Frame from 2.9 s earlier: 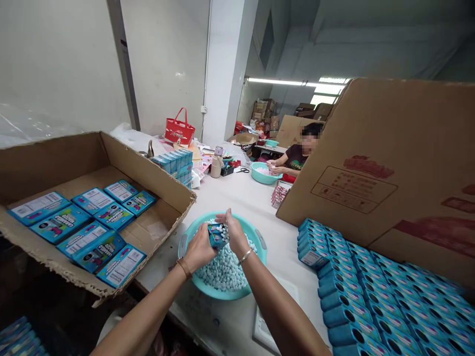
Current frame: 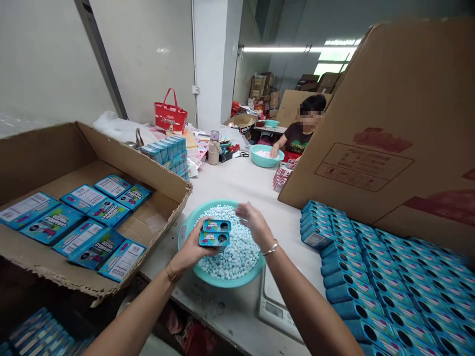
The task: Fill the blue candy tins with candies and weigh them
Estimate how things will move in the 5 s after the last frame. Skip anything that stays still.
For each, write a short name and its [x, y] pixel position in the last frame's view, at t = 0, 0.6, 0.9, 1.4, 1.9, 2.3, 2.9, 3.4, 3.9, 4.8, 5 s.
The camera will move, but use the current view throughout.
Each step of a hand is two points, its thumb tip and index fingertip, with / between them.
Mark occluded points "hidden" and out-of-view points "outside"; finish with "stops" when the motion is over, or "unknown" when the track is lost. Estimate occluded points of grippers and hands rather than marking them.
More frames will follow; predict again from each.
blue candy tin: [217, 226] [321, 270] [325, 268] [314, 270] [314, 270] [314, 270] [310, 263] [305, 267] [311, 266] [342, 279] [334, 275]
blue candy tin: [214, 239] [301, 290] [299, 282] [240, 314] [238, 305] stops
handful of pale blue candies: hidden hidden hidden hidden hidden [238, 222] [335, 260] [338, 261] [397, 304] [337, 283] [334, 283]
left hand: [221, 253]/[214, 220] [308, 306]/[290, 259] [305, 295]/[298, 274] [243, 321]/[238, 300] [243, 317]/[231, 292] [219, 322]/[215, 297] [304, 279]/[303, 252] [303, 279]/[303, 260] [294, 256]/[288, 236] [325, 280]/[331, 279] [319, 275]/[323, 276]
right hand: [246, 203]/[237, 208] [342, 271]/[333, 269] [350, 279]/[340, 276] [290, 238]/[281, 236] [223, 248]/[222, 244] [238, 207]/[238, 214] [351, 244]/[339, 251] [347, 247]/[341, 255] [405, 290]/[403, 295] [343, 273]/[341, 277] [342, 274]/[340, 276]

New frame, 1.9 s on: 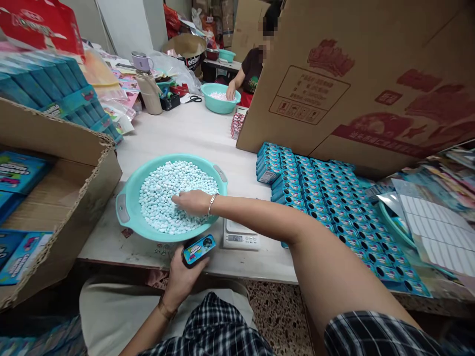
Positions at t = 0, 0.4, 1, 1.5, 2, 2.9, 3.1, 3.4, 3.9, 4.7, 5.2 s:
blue candy tin: [259, 203] [259, 203] [258, 198] [255, 201] [259, 199] [282, 202] [277, 201] [276, 204] [275, 202] [254, 205] [254, 205]
handful of pale blue candies: hidden [187, 177] [279, 189] [281, 189] [315, 207] [279, 206] [277, 206] [274, 206] [273, 206] [294, 208] hidden
left hand: [205, 256]/[193, 241] [179, 272]/[172, 254] [254, 211]/[253, 189] [254, 211]/[254, 196] [244, 196]/[239, 178] [270, 207]/[275, 205] [266, 205]/[269, 204] [263, 205]/[266, 204] [263, 202]/[268, 201] [257, 203]/[254, 176] [250, 202]/[245, 184]
right hand: [177, 207]/[176, 204] [183, 159]/[183, 168] [291, 173]/[282, 181] [288, 176]/[283, 183] [321, 196]/[320, 200] [284, 197]/[282, 201] [282, 198]/[281, 200] [281, 196]/[280, 199] [278, 197]/[279, 200] [302, 195]/[295, 200] [288, 191]/[281, 195]

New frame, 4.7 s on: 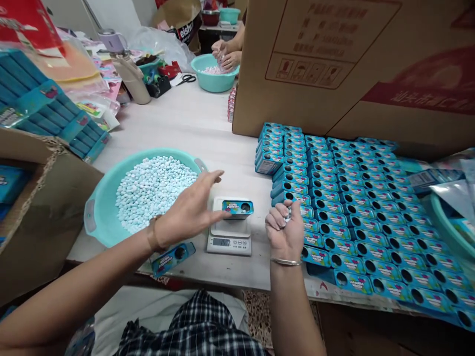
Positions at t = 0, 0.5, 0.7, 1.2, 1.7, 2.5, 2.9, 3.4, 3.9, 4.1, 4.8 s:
blue candy tin: [237, 209] [237, 209] [237, 209] [237, 209] [237, 209] [237, 209] [237, 209] [237, 209] [237, 209] [237, 209] [262, 173]
handful of pale blue candies: [287, 215] hidden hidden hidden [286, 218] hidden hidden hidden [318, 233] [315, 232] [319, 238]
left hand: [229, 214]/[227, 177] [216, 214]/[216, 188] [217, 217]/[219, 193] [214, 219]/[217, 195] [213, 215]/[214, 193] [219, 213]/[221, 191] [226, 212]/[228, 188] [230, 217]/[234, 194] [229, 208]/[231, 183] [232, 209]/[235, 185] [262, 177]/[261, 171]
right hand: [299, 197]/[288, 205] [275, 195]/[268, 199] [258, 198]/[253, 201] [246, 198]/[242, 201] [289, 197]/[280, 202] [277, 196]/[267, 199] [303, 200]/[290, 204] [253, 198]/[246, 197] [316, 207]/[308, 198] [314, 207]/[308, 199] [316, 213]/[309, 211]

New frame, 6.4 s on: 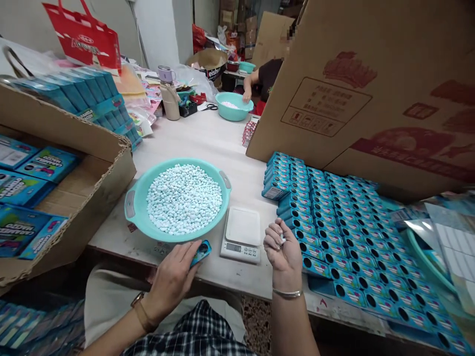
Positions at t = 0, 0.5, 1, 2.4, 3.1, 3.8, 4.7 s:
blue candy tin: [199, 253] [254, 216] [261, 211] [255, 216] [255, 212] [254, 216] [266, 213]
handful of pale blue candies: [283, 239] [289, 231] [290, 222] hidden hidden [289, 214] [283, 220]
left hand: [196, 262]/[204, 242] [248, 223]/[259, 204] [231, 211]/[221, 182] [260, 222]/[261, 211] [215, 220]/[213, 206] [251, 224]/[254, 205] [264, 215]/[263, 210]
right hand: [279, 223]/[283, 224] [293, 217]/[295, 219] [292, 208]/[293, 208] [280, 192]/[277, 193] [303, 209]/[301, 209] [296, 205]/[293, 206] [289, 210]/[288, 211]

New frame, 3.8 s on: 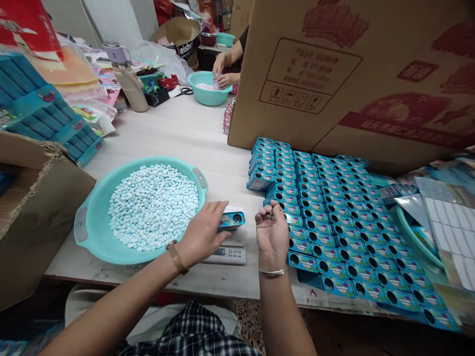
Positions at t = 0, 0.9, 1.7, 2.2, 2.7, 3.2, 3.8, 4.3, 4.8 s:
blue candy tin: [231, 221] [245, 215] [230, 221] stops
handful of pale blue candies: [269, 215] [265, 219] [279, 229] hidden hidden hidden hidden hidden hidden
left hand: [228, 230]/[230, 208] [241, 219]/[241, 213] [178, 238]/[175, 218] [170, 253]/[168, 240] [176, 260]/[177, 246] [173, 262]/[174, 249] [165, 266]/[167, 252] [169, 266]/[170, 253] [170, 265]/[172, 253]
right hand: [276, 204]/[273, 204] [270, 207]/[270, 209] [285, 213]/[277, 221] [266, 219]/[263, 216] [254, 211]/[252, 216] [257, 210]/[255, 211] [250, 215]/[250, 221] [239, 215]/[240, 216] [254, 201]/[254, 210]

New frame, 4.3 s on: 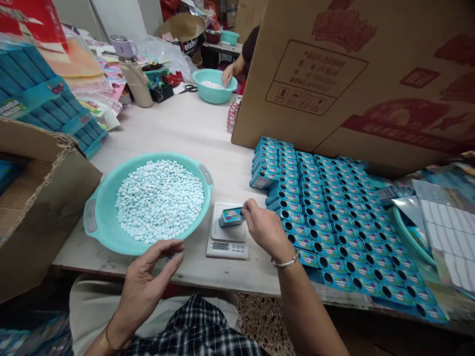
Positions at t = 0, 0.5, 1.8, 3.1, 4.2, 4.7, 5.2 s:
handful of pale blue candies: hidden hidden [280, 217] [298, 217] hidden hidden hidden
left hand: [179, 256]/[180, 244] [180, 255]/[181, 244] [174, 259]/[175, 246] [203, 225]/[204, 208] [258, 197]/[255, 197] outside outside
right hand: [245, 210]/[245, 211] [262, 197]/[261, 205] [281, 205]/[284, 204] [308, 208]/[295, 208] unknown

